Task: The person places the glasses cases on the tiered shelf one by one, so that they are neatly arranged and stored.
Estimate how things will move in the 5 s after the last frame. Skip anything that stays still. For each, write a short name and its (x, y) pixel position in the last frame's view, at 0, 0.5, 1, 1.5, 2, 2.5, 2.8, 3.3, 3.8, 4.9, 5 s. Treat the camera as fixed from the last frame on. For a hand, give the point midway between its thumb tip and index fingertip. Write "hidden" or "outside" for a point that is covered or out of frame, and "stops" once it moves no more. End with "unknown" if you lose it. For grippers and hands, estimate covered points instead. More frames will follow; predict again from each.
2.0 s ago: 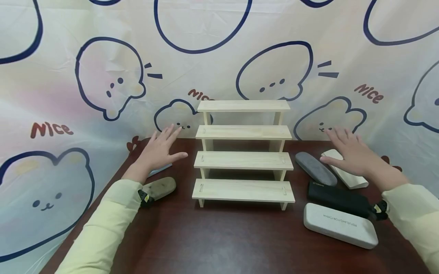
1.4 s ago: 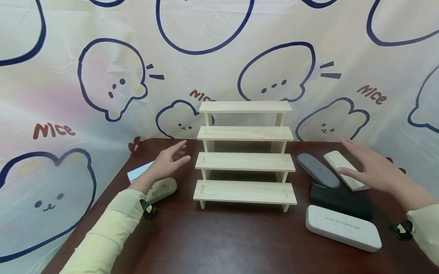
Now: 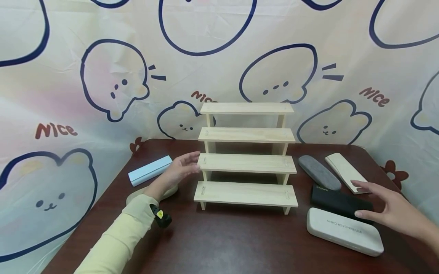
white glasses case: (344, 231) (344, 231) (344, 231) (344, 231) (344, 231) (344, 231) (344, 230) (342, 220) (340, 204) (328, 174) (327, 169)
right hand: (349, 197) (346, 212) (342, 223) (340, 226) (336, 228) (333, 227) (333, 227) (333, 218) (333, 202) (319, 169) (318, 165)

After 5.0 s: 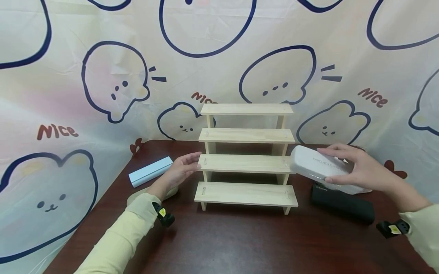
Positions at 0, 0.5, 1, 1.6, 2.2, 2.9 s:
white glasses case: (327, 169) (317, 151) (299, 133) (271, 117) (249, 105) (232, 98)
right hand: (317, 165) (308, 146) (289, 128) (262, 112) (241, 100) (225, 94)

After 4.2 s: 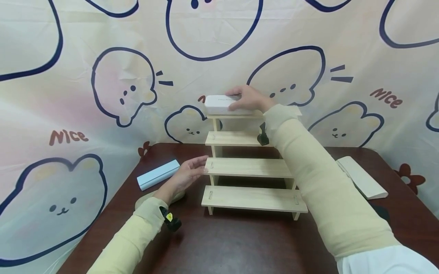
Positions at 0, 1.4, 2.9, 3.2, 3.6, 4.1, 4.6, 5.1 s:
right hand: (223, 101) (224, 99) (267, 115) (275, 124) (284, 131) (297, 142) (308, 151) (321, 166)

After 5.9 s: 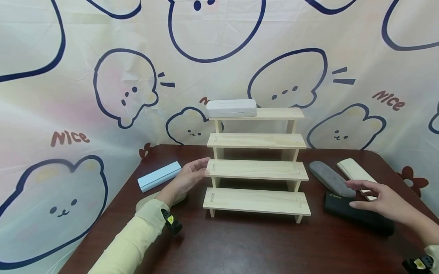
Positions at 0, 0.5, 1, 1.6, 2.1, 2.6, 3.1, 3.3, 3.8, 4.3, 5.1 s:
black glasses case: (358, 213) (358, 213) (358, 213) (360, 213) (361, 213) (360, 212) (363, 208) (365, 202) (365, 185) (355, 165) (331, 133)
right hand: (343, 192) (349, 201) (351, 207) (351, 209) (350, 209) (351, 208) (353, 202) (355, 195) (356, 178) (346, 160) (327, 130)

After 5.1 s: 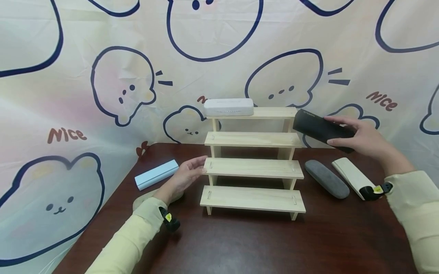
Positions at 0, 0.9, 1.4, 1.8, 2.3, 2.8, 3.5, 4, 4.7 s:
black glasses case: (324, 130) (305, 111) (294, 108) (287, 107) (283, 107) (280, 107) stops
right hand: (322, 129) (302, 110) (290, 107) (284, 106) (279, 105) (276, 104) (275, 105) (275, 105) (279, 102)

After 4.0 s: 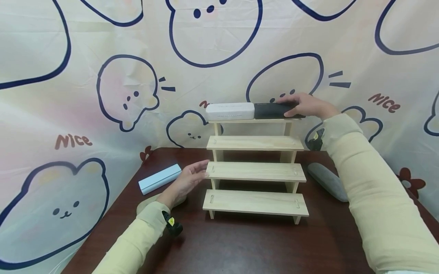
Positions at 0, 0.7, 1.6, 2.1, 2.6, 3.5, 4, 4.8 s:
right hand: (276, 108) (280, 105) (304, 107) (319, 122) (326, 140) (329, 164) (325, 175) (327, 179)

